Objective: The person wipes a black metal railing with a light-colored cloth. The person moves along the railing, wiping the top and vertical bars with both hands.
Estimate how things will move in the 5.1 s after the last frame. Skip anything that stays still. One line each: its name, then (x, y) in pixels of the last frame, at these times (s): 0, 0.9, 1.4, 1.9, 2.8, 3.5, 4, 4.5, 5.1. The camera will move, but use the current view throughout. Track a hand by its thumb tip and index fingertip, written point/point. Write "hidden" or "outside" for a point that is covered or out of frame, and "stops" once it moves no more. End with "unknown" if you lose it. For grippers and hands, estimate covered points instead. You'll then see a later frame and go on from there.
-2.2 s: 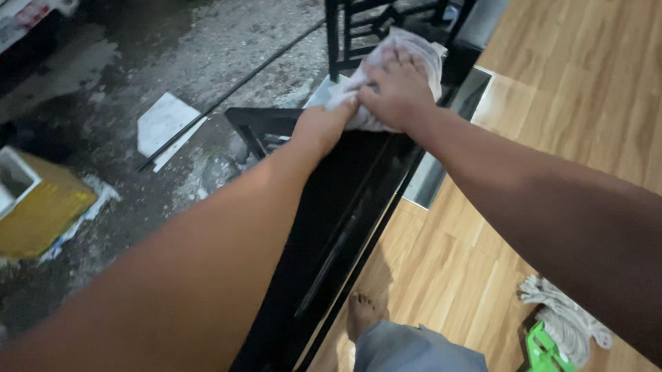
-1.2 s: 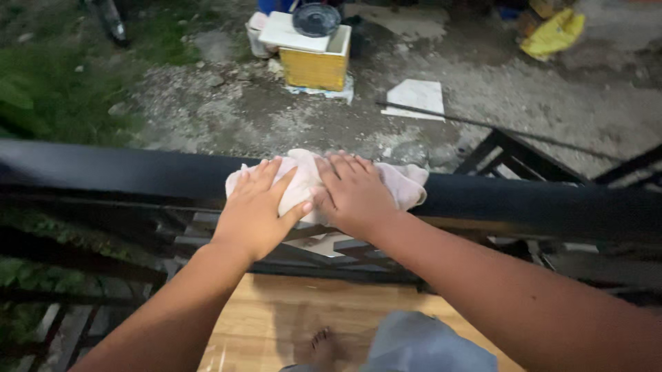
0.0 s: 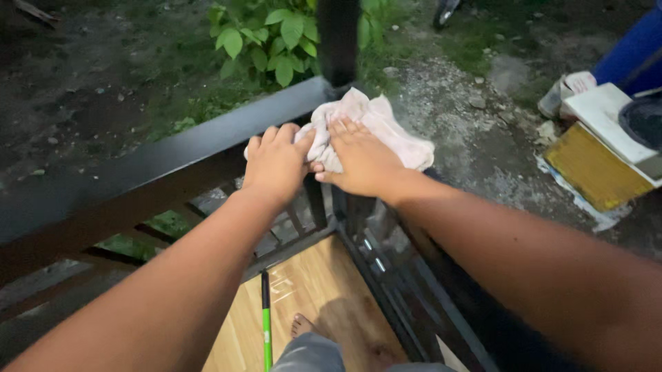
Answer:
pale pink cloth: (346, 136) (245, 126) (139, 184) (213, 150) (135, 179) (12, 238) outside outside outside
left hand: (317, 168)/(315, 135) (234, 165)/(217, 134) (115, 233)/(85, 208) (223, 205)/(217, 204) (77, 202)/(106, 225) outside outside outside outside
right hand: (322, 177)/(336, 123) (254, 169)/(228, 113) (147, 217)/(91, 171) (244, 190)/(181, 160) (114, 218)/(71, 169) outside outside outside outside

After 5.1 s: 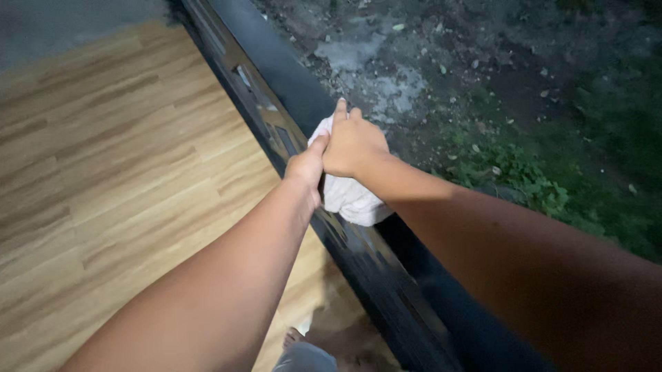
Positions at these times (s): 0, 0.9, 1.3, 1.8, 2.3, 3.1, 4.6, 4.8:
pale pink cloth: (352, 173) (283, 82) (247, 46) (225, 8) outside outside outside outside
left hand: (326, 130)/(330, 150) (261, 43)/(276, 68) (228, 10)/(247, 27) outside outside outside outside outside
right hand: (328, 142)/(348, 97) (258, 56)/(277, 19) (223, 14)/outside outside outside outside outside outside

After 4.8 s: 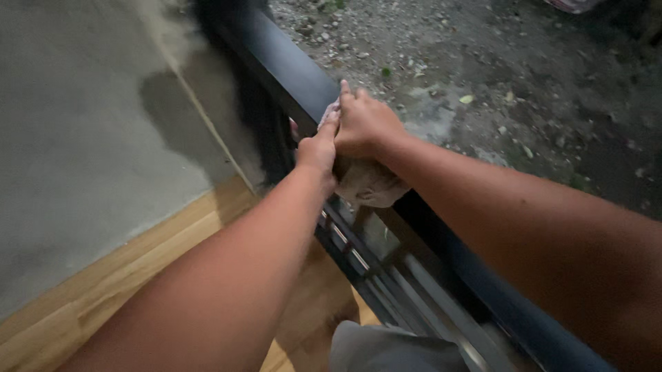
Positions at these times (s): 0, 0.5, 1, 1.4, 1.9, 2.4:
pale pink cloth: (366, 161) (306, 106) (255, 54) (248, 35) (248, 37) (261, 44)
left hand: (333, 114)/(336, 123) (266, 59)/(278, 85) (215, 31)/(240, 65) (218, 15)/(238, 46) (217, 49)/(226, 66) (245, 37)/outside
right hand: (330, 133)/(349, 79) (262, 70)/(290, 29) (219, 25)/outside (216, 25)/outside (220, 44)/(214, 10) (256, 46)/(286, 54)

